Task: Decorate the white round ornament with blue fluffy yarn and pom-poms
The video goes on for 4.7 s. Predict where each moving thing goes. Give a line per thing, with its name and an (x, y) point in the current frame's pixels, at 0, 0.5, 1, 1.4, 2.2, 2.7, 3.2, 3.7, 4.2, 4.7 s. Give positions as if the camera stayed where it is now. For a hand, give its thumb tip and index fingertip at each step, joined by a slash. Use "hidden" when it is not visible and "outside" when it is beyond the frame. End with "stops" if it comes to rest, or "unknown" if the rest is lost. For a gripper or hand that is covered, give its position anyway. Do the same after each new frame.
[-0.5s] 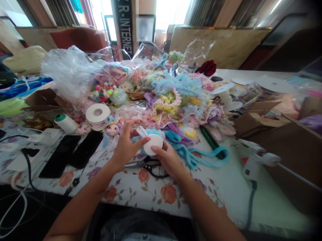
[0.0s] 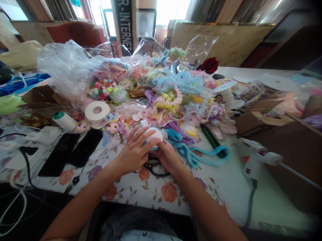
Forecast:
round doll-face ornament with white back and blue yarn trim: (153, 137) (152, 136) (147, 134) (135, 130) (157, 133) (150, 135) (153, 140) (147, 136) (148, 138) (141, 134)
left hand: (146, 149)/(159, 140) (143, 140)/(138, 122) (151, 138)/(150, 135) (138, 132)/(137, 123) (137, 133)/(135, 123) (155, 146)/(155, 133) (151, 147)/(151, 130) (149, 147)/(144, 127) (148, 148)/(145, 128) (142, 141)/(140, 125)
right hand: (154, 138)/(152, 133) (157, 134)/(154, 130) (153, 134)/(146, 134) (157, 139)/(156, 133) (164, 133)/(161, 130) (166, 132)/(154, 129) (164, 132)/(158, 132) (163, 137)/(165, 135) (155, 143)/(157, 130) (164, 140)/(165, 140)

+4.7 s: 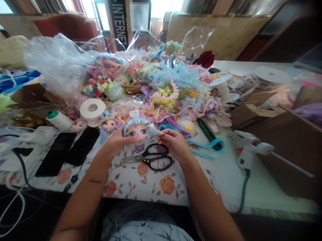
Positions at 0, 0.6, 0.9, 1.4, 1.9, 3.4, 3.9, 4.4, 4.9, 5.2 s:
round doll-face ornament with white back and blue yarn trim: (138, 131) (142, 135) (138, 131) (140, 129) (143, 132) (132, 125) (137, 127) (147, 138) stops
left hand: (139, 137)/(137, 121) (144, 142)/(144, 130) (140, 134)/(142, 127) (135, 129)/(138, 127) (137, 127)/(142, 128) (133, 132)/(131, 127) (134, 128)/(137, 124) (144, 145)/(144, 140) (149, 148)/(150, 142) (146, 140)/(149, 137)
right hand: (162, 135)/(162, 135) (149, 135)/(147, 136) (155, 134)/(153, 142) (167, 130)/(167, 137) (149, 140)/(155, 139) (167, 130)/(168, 136) (159, 134)/(159, 139) (146, 146)/(152, 125) stops

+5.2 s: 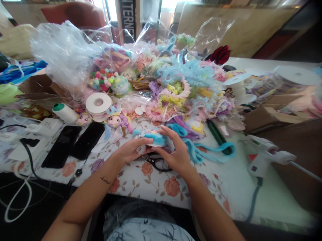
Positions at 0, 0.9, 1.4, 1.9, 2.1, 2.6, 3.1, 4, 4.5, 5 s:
round doll-face ornament with white back and blue yarn trim: (154, 139) (156, 140) (157, 140) (156, 141) (152, 137) (151, 138) (136, 123) (142, 127) (141, 128) (139, 125)
white hot glue gun with red trigger: (268, 155) (268, 155) (268, 155) (268, 155) (268, 155) (268, 155) (268, 155) (286, 151) (176, 139) (167, 148)
left hand: (153, 139)/(155, 137) (158, 148)/(164, 136) (154, 141)/(158, 135) (153, 136)/(156, 138) (150, 131)/(150, 134) (147, 131)/(151, 132) (128, 120)/(130, 113) (136, 122)/(139, 118) (137, 122)/(140, 120) (134, 121)/(138, 117)
right hand: (154, 146)/(161, 126) (156, 143)/(164, 124) (157, 145)/(168, 124) (157, 142)/(166, 122) (160, 144)/(163, 130) (147, 151)/(146, 132) (198, 134)/(208, 122) (260, 154)/(260, 157) (161, 150)/(156, 142) (154, 156)/(151, 155)

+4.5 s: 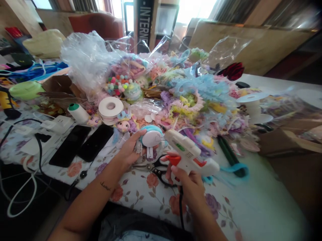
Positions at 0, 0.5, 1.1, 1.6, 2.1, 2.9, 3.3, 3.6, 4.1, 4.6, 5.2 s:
round doll-face ornament with white back and blue yarn trim: (151, 137) (149, 134) (150, 135) (150, 136) (150, 135) (149, 135) (149, 135) (149, 135) (148, 134) (148, 134) (145, 132)
white hot glue gun with red trigger: (189, 155) (178, 163) (177, 163) (177, 163) (177, 162) (176, 162) (176, 162) (175, 162) (174, 162) (173, 162) (185, 177)
left hand: (147, 130)/(150, 129) (144, 129)/(148, 125) (145, 131)/(144, 130) (146, 131)/(144, 130) (146, 132)/(146, 129) (146, 132)/(144, 130) (145, 132)/(142, 130) (144, 131)/(142, 130) (144, 130)/(145, 126) (143, 129)/(147, 125) (141, 128)/(142, 121)
right hand: (171, 164)/(166, 154) (164, 170)/(160, 167) (164, 168)/(160, 169) (164, 167)/(161, 169) (164, 167)/(161, 170) (163, 166)/(161, 173) (163, 166)/(161, 174) (163, 167)/(160, 175) (163, 167)/(160, 175) (161, 167)/(159, 174) (176, 182)/(176, 184)

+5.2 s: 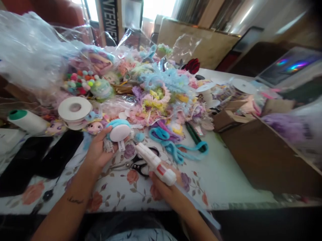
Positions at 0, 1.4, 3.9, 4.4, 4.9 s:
round doll-face ornament with white back and blue yarn trim: (119, 131) (95, 120) (129, 150) stops
white hot glue gun with red trigger: (155, 165) (228, 156) stops
left hand: (113, 126)/(114, 120) (78, 117)/(86, 112) (131, 148)/(130, 142) (133, 147)/(133, 139) (137, 154)/(131, 138)
right hand: (151, 171)/(152, 173) (126, 145)/(120, 149) (141, 146)/(142, 142) (140, 146)/(142, 139) (139, 146)/(141, 139)

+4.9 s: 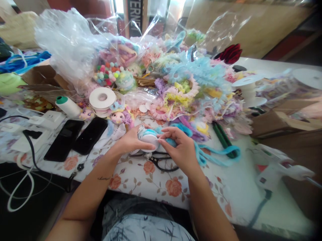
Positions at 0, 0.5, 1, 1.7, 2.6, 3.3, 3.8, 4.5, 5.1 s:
round doll-face ornament with white back and blue yarn trim: (148, 140) (148, 139) (148, 139) (148, 139) (148, 138) (148, 133) stops
left hand: (156, 147)/(151, 131) (157, 142)/(152, 132) (157, 141)/(153, 134) (157, 141)/(151, 132) (156, 142)/(151, 133) (156, 140)/(150, 125) (154, 140)/(149, 126) (153, 140)/(149, 127) (155, 142)/(150, 126)
right hand: (160, 139)/(162, 132) (159, 139)/(161, 132) (159, 139)/(160, 132) (160, 139)/(161, 131) (159, 139)/(160, 132) (159, 138)/(160, 139) (159, 138)/(158, 140) stops

